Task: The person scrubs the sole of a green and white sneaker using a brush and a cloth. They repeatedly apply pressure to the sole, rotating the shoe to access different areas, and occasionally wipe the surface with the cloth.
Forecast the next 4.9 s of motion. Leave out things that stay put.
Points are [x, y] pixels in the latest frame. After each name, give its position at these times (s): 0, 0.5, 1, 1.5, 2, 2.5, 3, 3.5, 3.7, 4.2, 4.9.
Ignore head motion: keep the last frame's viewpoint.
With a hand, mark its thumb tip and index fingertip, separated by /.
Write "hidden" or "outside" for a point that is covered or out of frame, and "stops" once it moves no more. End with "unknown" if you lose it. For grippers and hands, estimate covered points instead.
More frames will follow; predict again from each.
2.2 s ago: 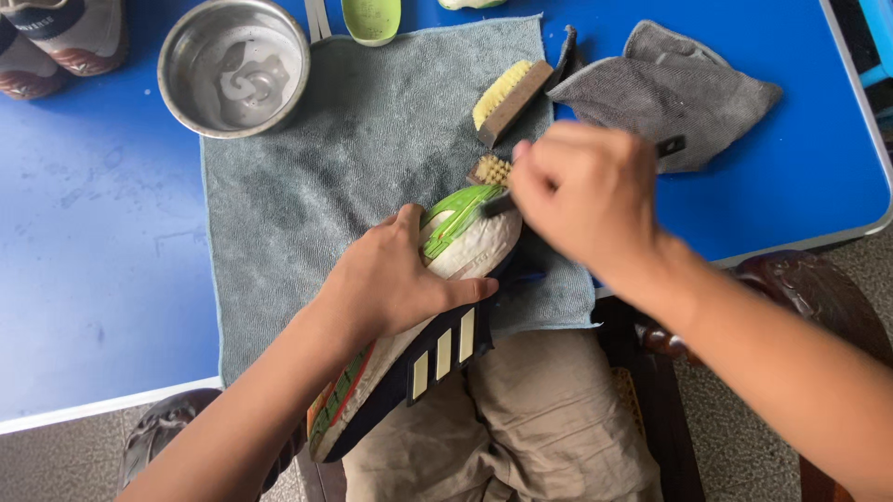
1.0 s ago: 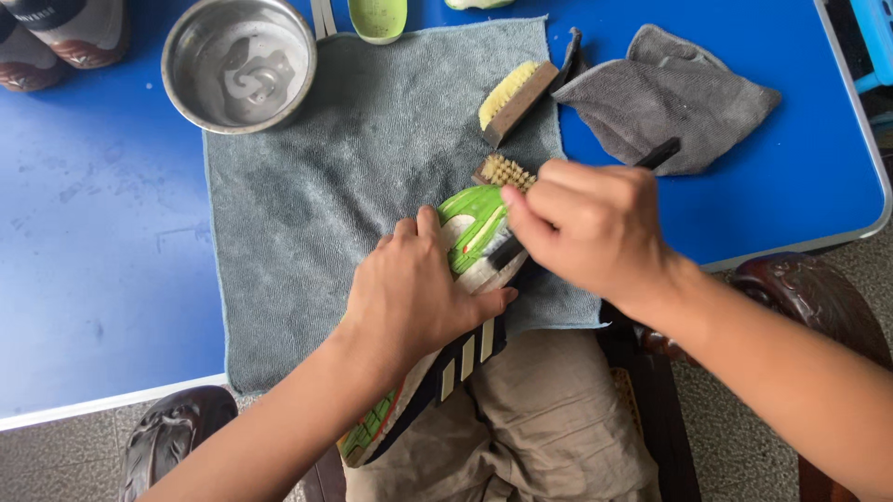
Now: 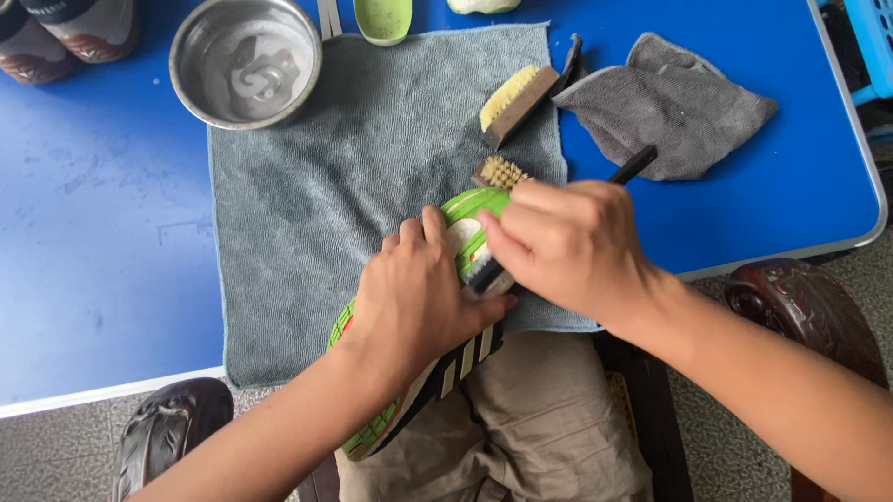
black long-handled brush: [562, 218] [590, 190] [589, 182] [591, 182] [580, 173] [578, 176] [591, 150] [597, 144] [584, 164] [574, 173] [580, 168]
left hand: [512, 309]/[428, 222] [513, 308]/[428, 217] [506, 297]/[423, 229] [500, 290]/[424, 229] [504, 292]/[428, 240] [503, 289]/[428, 242] [502, 290]/[427, 243] [502, 288]/[428, 237] stops
right hand: [486, 213]/[533, 252] [511, 178]/[561, 223] [516, 183]/[567, 219] [518, 177]/[574, 214] [482, 177]/[546, 211] [480, 177]/[517, 192] [510, 133]/[543, 137] [524, 125]/[549, 122] [495, 161]/[519, 160] [491, 166]/[504, 169] [496, 152]/[511, 154]

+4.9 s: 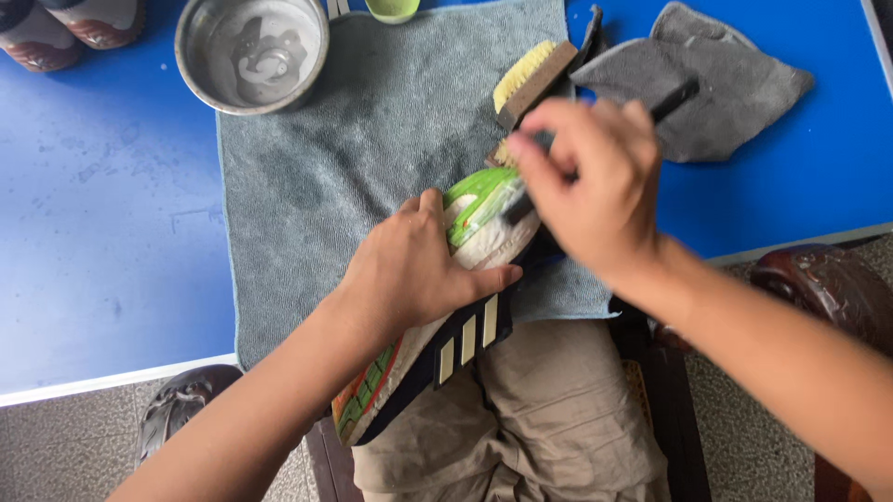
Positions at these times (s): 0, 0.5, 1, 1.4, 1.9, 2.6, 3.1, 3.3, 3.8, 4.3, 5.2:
black long-handled brush: [600, 151] [592, 153] [595, 154] [605, 147] [606, 129] [585, 136] [588, 139] [597, 148] [607, 134] stops
right hand: [511, 134]/[526, 136] [508, 140]/[515, 133] [507, 144]/[508, 129] [527, 138]/[528, 131] [525, 122]/[531, 98] [504, 129]/[501, 120] [516, 125]/[527, 99] [522, 133]/[526, 121] [527, 124]/[530, 99] [517, 131]/[515, 117] [520, 119]/[518, 99]

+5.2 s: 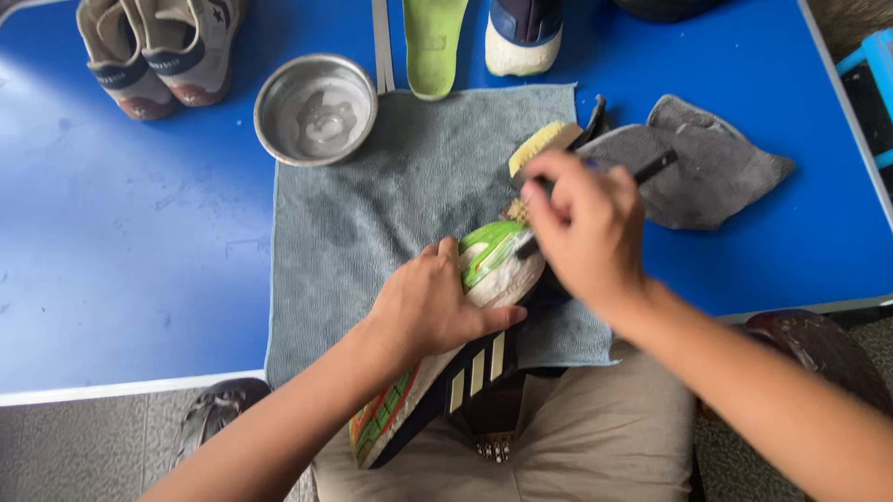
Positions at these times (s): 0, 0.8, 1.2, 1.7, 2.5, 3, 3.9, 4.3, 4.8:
black long-handled brush: [596, 204] [580, 224] [599, 200] [589, 216] [595, 207] [605, 203] [597, 229] [596, 224] [667, 190]
right hand: [528, 188]/[527, 173] [509, 215]/[506, 199] [546, 181]/[551, 162] [529, 202]/[528, 195] [538, 183]/[533, 175] [540, 187]/[539, 177] [529, 207]/[523, 197] [537, 203]/[539, 190] [636, 194]/[615, 176]

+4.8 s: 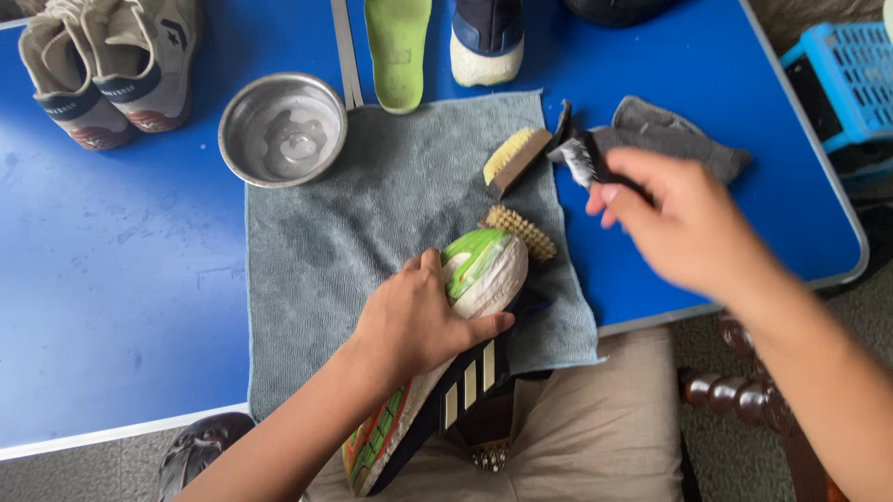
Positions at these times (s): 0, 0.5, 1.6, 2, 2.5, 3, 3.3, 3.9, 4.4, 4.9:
navy sneaker with green and white sole: [440, 357] [442, 350] [437, 355] [436, 354] [441, 354] [439, 350] [438, 347] [445, 337] stops
black long-handled brush: [636, 190] [596, 263] [579, 282] [575, 286] [576, 270] [574, 259] [575, 272] [560, 281] [565, 276] [577, 265]
left hand: [510, 321]/[439, 280] [514, 319]/[443, 283] [512, 318]/[440, 279] [512, 317]/[441, 280] [512, 318]/[440, 281] [507, 320]/[434, 270] [509, 318]/[433, 267] [510, 301]/[438, 254] stops
right hand: [608, 195]/[586, 179] [580, 268]/[563, 250] [562, 287]/[553, 266] [555, 296]/[547, 271] [555, 271]/[549, 253] [567, 255]/[553, 246] [554, 270]/[547, 257] [541, 274]/[541, 269] [541, 272]/[537, 271] [555, 259]/[549, 258]

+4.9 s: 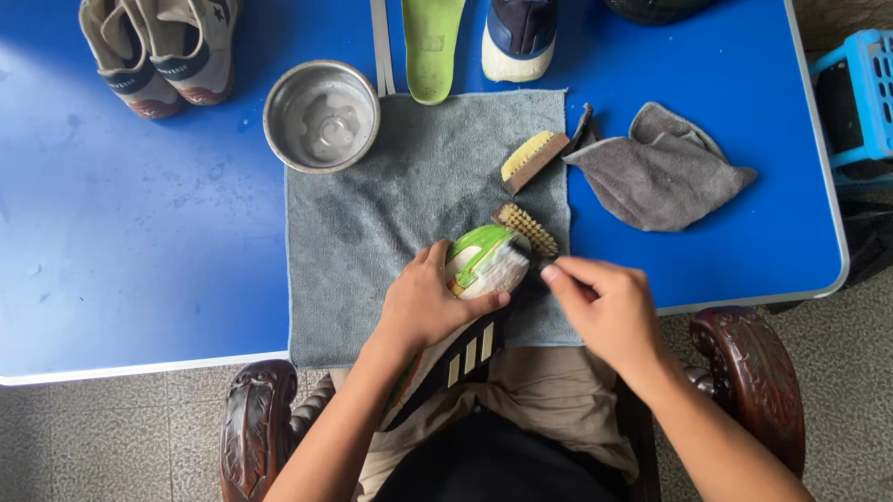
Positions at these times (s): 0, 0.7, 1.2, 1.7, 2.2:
right hand: [550, 272]/[546, 270] [540, 282]/[533, 286] [556, 272]/[550, 275] [553, 277]/[543, 283] [545, 279]/[542, 289]

